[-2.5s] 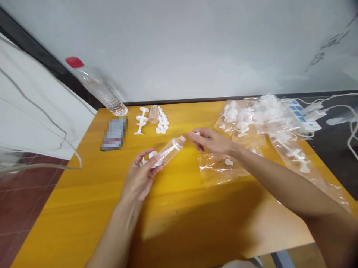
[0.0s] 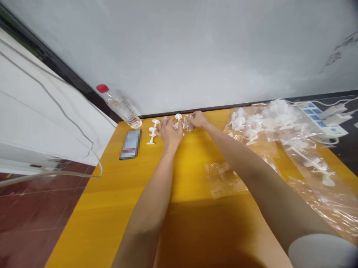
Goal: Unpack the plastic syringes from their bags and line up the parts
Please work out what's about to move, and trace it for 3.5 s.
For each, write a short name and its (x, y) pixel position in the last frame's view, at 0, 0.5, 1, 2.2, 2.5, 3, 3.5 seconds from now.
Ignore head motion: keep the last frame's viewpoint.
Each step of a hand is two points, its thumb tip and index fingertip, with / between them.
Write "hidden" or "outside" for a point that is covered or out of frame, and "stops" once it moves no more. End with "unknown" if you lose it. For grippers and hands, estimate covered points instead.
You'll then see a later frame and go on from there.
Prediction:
clear plastic bag: (227, 179) (247, 183) (248, 187) (266, 187) (340, 199) (345, 229) (336, 201)
left hand: (180, 121)/(177, 119) (213, 184)/(209, 180) (226, 189)/(222, 176) (209, 179)/(207, 172) (208, 179)/(206, 172) (208, 179)/(206, 171) (208, 185)/(206, 168)
right hand: (187, 117)/(191, 122) (255, 153)/(259, 154) (271, 164)/(267, 156) (305, 164)/(304, 149) outside (332, 234)/(342, 227) (352, 219)/(354, 212)

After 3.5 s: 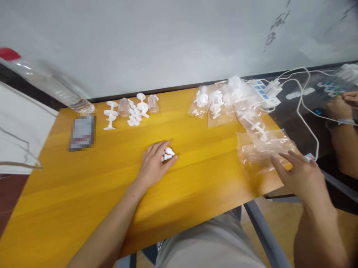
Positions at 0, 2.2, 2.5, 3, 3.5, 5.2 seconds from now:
white nozzle tip: hidden (169, 138) (163, 109) hidden hidden hidden
white nozzle tip: hidden hidden (161, 143) (153, 118) hidden hidden
white nozzle tip: hidden (161, 152) (161, 152) (161, 152) (163, 145) hidden
right hand: (273, 156)/(275, 153) (173, 136)/(173, 139) (167, 109)/(168, 110) (149, 113)/(157, 118) (170, 105)/(165, 102) unknown

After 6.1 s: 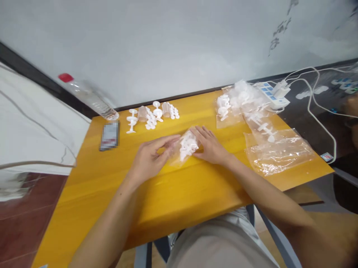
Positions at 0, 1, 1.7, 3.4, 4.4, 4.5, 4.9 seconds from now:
clear plastic bag: (186, 147) (189, 148) (203, 137) (189, 148) (184, 158) (183, 158) (187, 150)
clear syringe barrel: hidden hidden (208, 141) (198, 150) (193, 158) (192, 156) (168, 150)
white syringe plunger: hidden hidden (194, 131) (188, 147) (182, 160) (179, 159) (145, 154)
left hand: (174, 147)/(178, 138) (190, 152)/(181, 154) (206, 131)/(198, 120) unknown
right hand: (196, 152)/(190, 131) (200, 153)/(203, 140) (197, 152)/(206, 134) (199, 154)/(197, 144) (196, 157)/(189, 146) (198, 156)/(192, 145) (205, 148)/(202, 142)

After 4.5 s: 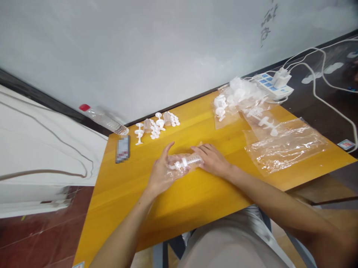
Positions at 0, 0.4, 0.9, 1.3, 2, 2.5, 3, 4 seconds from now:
clear plastic bag: (183, 163) (187, 155) (210, 147) (207, 151) stops
clear syringe barrel: (191, 160) (165, 158) (152, 163) (167, 142) (179, 144) (180, 144) (177, 145) (167, 145)
white syringe plunger: (179, 165) (145, 163) (137, 172) (151, 150) (167, 153) (168, 153) (167, 154) (159, 158)
white nozzle tip: hidden (187, 151) (167, 154) (184, 130) (191, 136) (192, 137) (190, 137) (181, 117)
left hand: (188, 170)/(173, 144) (159, 168)/(140, 139) (144, 171)/(132, 157) (158, 153)/(144, 137) (175, 153)/(167, 141) (177, 152)/(173, 146) (176, 154)/(171, 147) (159, 147)/(162, 150)
right hand: (199, 159)/(191, 149) (204, 151)/(200, 146) (236, 147)/(220, 139) (196, 135)/(201, 142) (184, 129)/(198, 139) (184, 128)/(197, 140) (184, 130)/(199, 141) (174, 120)/(177, 118)

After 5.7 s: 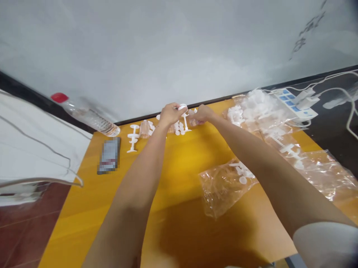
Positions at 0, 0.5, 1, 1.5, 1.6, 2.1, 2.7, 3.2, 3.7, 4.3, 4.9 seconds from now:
clear plastic bag: (227, 186) (227, 186) (227, 186) (227, 186) (227, 186) (227, 186) (227, 186) (213, 188) (207, 191) (201, 188) (207, 191)
small white nozzle tips: (242, 171) (242, 171) (242, 171) (242, 171) (242, 171) (242, 171) (242, 171) (229, 182) (223, 187) (220, 187) (224, 187)
right hand: (186, 119)/(195, 120) (190, 119)/(193, 109) (190, 116)/(193, 111) (188, 114)/(191, 104) (187, 114)/(191, 104) (195, 113)/(192, 108) (207, 114)/(205, 106) (238, 185)/(233, 177) (234, 168)/(232, 168) (233, 163)/(236, 167) (230, 161)/(231, 158)

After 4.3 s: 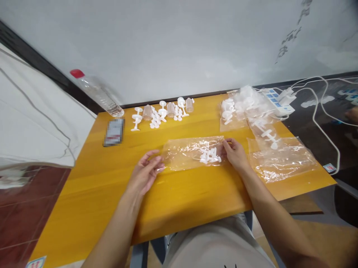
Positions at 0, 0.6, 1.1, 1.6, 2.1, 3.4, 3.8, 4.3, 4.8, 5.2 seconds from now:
clear plastic bag: (194, 153) (199, 156) (207, 151) (214, 146) (255, 147) (275, 158) (284, 152) stops
long white nozzle tip: hidden hidden hidden hidden hidden hidden (169, 191) (165, 173) (195, 100) hidden
white nozzle tip: hidden hidden hidden hidden hidden (194, 165) (194, 165) (205, 141) (198, 106) (194, 108)
small white nozzle tips: (210, 156) (212, 156) (214, 153) (191, 163) (190, 167) (183, 168) stops
left hand: (163, 159)/(157, 154) (174, 170)/(180, 170) (180, 175)/(186, 170) (182, 171)/(185, 157) (193, 184)/(195, 160) (190, 178)/(196, 160) (169, 176)/(172, 160) (167, 173)/(171, 170) (198, 98)/(196, 101) (191, 99)/(189, 98)
right hand: (221, 139)/(224, 144) (219, 138)/(221, 137) (231, 130)/(229, 118) (240, 123)/(242, 108) (285, 129)/(292, 120) (308, 153)/(309, 153) (221, 165)/(216, 158) (207, 141)/(205, 142) (200, 104)/(201, 103) (201, 104)/(198, 103)

